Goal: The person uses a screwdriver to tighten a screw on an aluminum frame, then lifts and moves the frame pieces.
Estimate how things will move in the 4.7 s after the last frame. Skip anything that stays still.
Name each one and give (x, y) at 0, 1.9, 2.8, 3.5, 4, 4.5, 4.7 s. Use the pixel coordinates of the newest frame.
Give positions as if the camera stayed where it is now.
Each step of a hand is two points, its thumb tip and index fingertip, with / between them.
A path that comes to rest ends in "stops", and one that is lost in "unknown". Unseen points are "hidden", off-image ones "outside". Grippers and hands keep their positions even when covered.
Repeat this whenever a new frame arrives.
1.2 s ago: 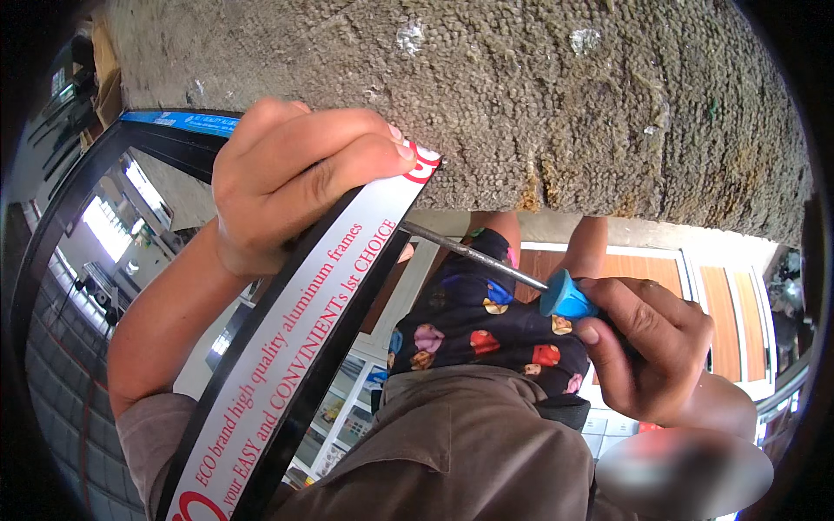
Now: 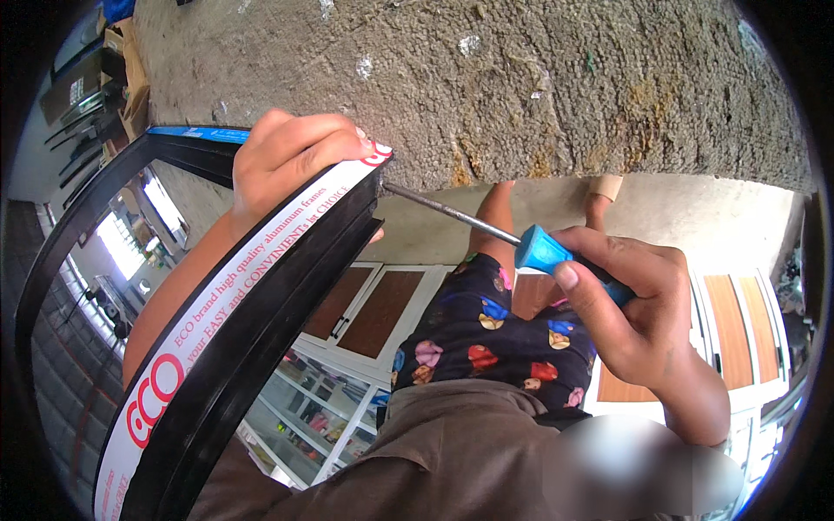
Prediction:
blue-handled screwdriver: (534, 249) (553, 263) (559, 254) (534, 259) (536, 272) (535, 268) (526, 283)
black aluminum frame: (222, 319) (292, 336) (312, 335) (289, 324) (304, 322) (277, 326) (273, 339)
left hand: (377, 217)/(364, 148) (412, 234)/(404, 177) (409, 236)/(403, 180) (394, 231)/(379, 179) (395, 233)/(383, 177) (389, 216)/(392, 167) (383, 213)/(389, 178)
right hand: (562, 274)/(557, 242) (582, 299)/(581, 261) (586, 283)/(561, 253) (565, 297)/(560, 267) (561, 292)/(548, 252) (576, 314)/(576, 264) (561, 330)/(564, 280)

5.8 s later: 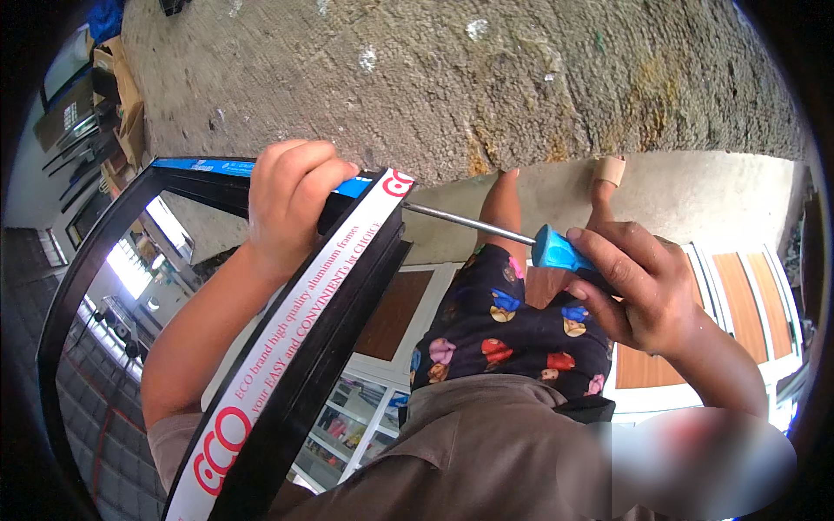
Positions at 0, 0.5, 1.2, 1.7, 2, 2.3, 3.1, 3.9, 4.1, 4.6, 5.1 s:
blue-handled screwdriver: (546, 246) (555, 240) (562, 234) (550, 243) (554, 255) (554, 235) (537, 227) (534, 238) (539, 250) (526, 246) (525, 241)
black aluminum frame: (287, 339) (304, 339) (302, 347) (294, 340) (302, 353) (287, 338) (279, 346) (272, 349) (277, 360) (270, 352) (268, 347)
left hand: (362, 198)/(349, 158) (370, 208)/(357, 164) (386, 215)/(364, 165) (368, 207)/(350, 165) (378, 217)/(362, 168) (370, 205)/(349, 165) (364, 212)/(341, 163) (369, 223)/(333, 173) (372, 232)/(335, 179) (364, 227)/(331, 183) (359, 216)/(324, 176)
right hand: (583, 286)/(584, 229) (591, 286)/(582, 273) (588, 249)/(589, 272) (588, 283)/(580, 243) (586, 248)/(576, 271) (599, 287)/(586, 234) (578, 284)/(554, 235) (572, 280)/(567, 228) (583, 274)/(576, 224) (582, 278)/(573, 276) (582, 271)/(542, 239)

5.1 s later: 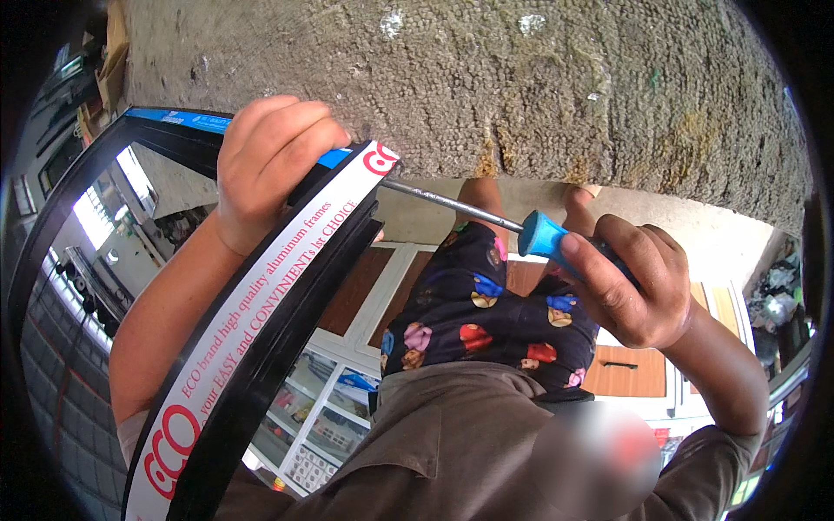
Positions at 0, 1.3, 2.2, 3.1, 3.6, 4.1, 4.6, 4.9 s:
blue-handled screwdriver: (533, 233) (539, 260) (503, 250) (503, 251) (508, 245) (508, 225) (505, 236) (509, 235)
black aluminum frame: (241, 319) (246, 346) (205, 305) (206, 307) (205, 299) (216, 274) (235, 268) (227, 278)
left hand: (358, 181)/(331, 130) (367, 223)/(335, 149) (385, 185)/(353, 106) (388, 195)/(372, 115) (390, 193)/(366, 110) (362, 180)/(354, 109) (351, 178)/(350, 108) (366, 183)/(350, 108)
right hand: (580, 271)/(557, 234) (572, 311)/(554, 275) (532, 277)/(513, 257) (536, 278)/(517, 258) (534, 277)/(527, 241) (544, 250)/(530, 237) (527, 251)/(516, 224) (554, 291)/(542, 227)

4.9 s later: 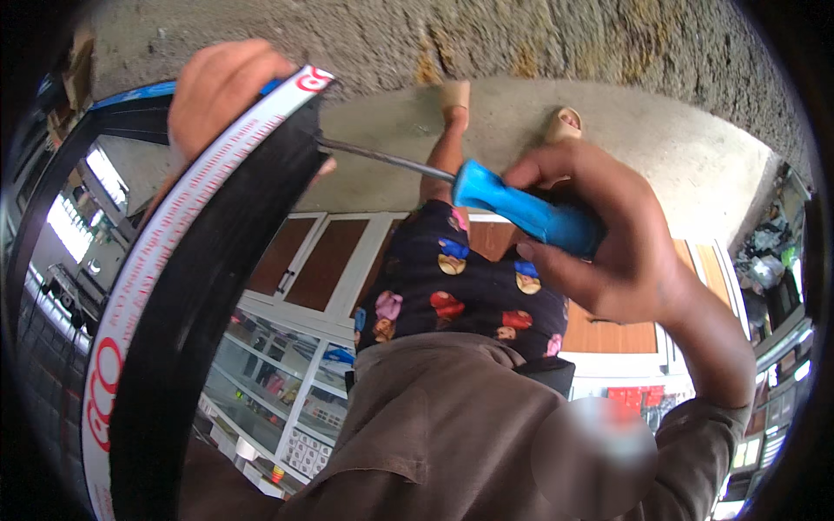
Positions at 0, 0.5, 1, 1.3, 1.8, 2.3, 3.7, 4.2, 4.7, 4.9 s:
blue-handled screwdriver: (468, 184) (480, 189) (474, 166) (480, 183) (477, 186) (471, 186) (510, 189) (514, 173) (530, 151) (522, 154)
black aluminum frame: (176, 260) (186, 282) (174, 281) (190, 277) (184, 284) (195, 294) (184, 296) (177, 292) (190, 284) (209, 268)
left hand: (314, 145)/(287, 66) (336, 144)/(294, 70) (329, 146)/(288, 75) (337, 148)/(288, 78) (332, 150)/(291, 78) (328, 148)/(289, 77) (354, 164)/(335, 86) (359, 157)/(337, 77) (365, 147)/(341, 65) (338, 155)/(323, 63)
right hand: (524, 245)/(505, 172) (517, 228)/(507, 173) (547, 227)/(528, 166) (528, 226)/(524, 159) (527, 222)/(518, 161) (515, 213)/(503, 159) (538, 225)/(540, 188) (550, 216)/(557, 164) (572, 212)/(563, 147) (570, 150)/(569, 208)

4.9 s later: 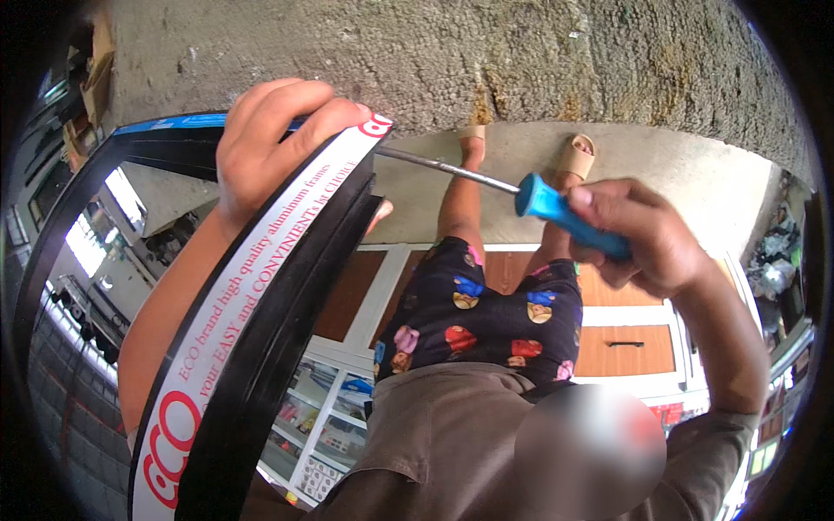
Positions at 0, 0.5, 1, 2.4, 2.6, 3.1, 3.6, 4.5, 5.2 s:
blue-handled screwdriver: (529, 194) (537, 186) (540, 174) (532, 201) (531, 203) (526, 182) (523, 196) (525, 198) (543, 106)
black aluminum frame: (241, 300) (245, 305) (246, 316) (270, 319) (262, 324) (230, 319) (230, 319) (235, 317) (166, 341)
left hand: (360, 197)/(345, 114) (390, 186)/(365, 109) (384, 190)/(362, 116) (374, 197)/(360, 119) (377, 200)/(361, 122) (372, 198)/(348, 120) (374, 200)/(348, 119) (378, 198)/(354, 123) (344, 195)/(321, 123)
right hand: (573, 188)/(574, 242) (570, 180)/(540, 193) (589, 217)/(584, 169) (552, 214)/(583, 222) (543, 194)/(573, 251) (579, 235)/(585, 175) (567, 242)/(574, 176) (572, 221)/(565, 205) (623, 180)/(615, 159)

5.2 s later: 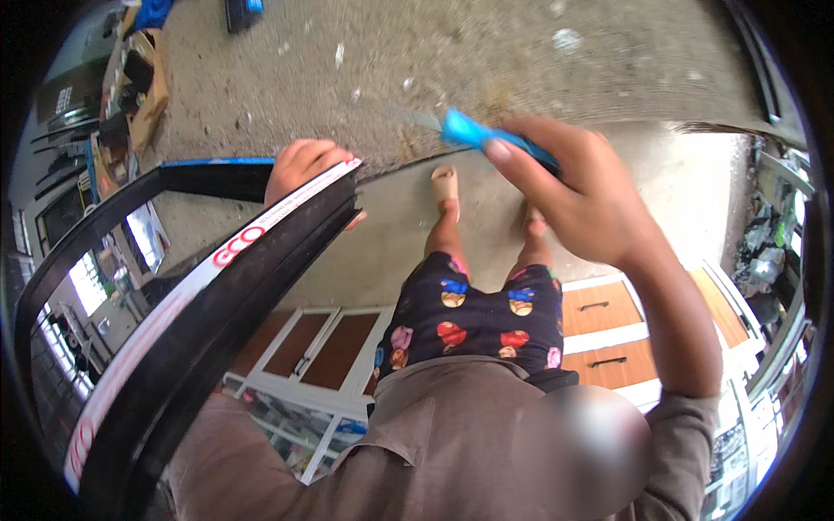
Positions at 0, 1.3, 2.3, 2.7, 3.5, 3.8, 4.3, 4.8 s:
blue-handled screwdriver: (456, 128) (448, 9) (448, 9) (448, 9) (448, 9) (448, 9) (448, 9) hidden
black aluminum frame: (202, 300) (297, 233) (278, 242) (155, 352) (226, 24) (214, 35) (185, 43) (184, 130)
left hand: (356, 210)/(347, 157) (393, 182)/(400, 126) (392, 186)/(398, 129) (187, 186)/(144, 178) (94, 166)/(98, 161) (100, 166)/(100, 163) (99, 170)/(98, 167) (87, 170)/(89, 167)

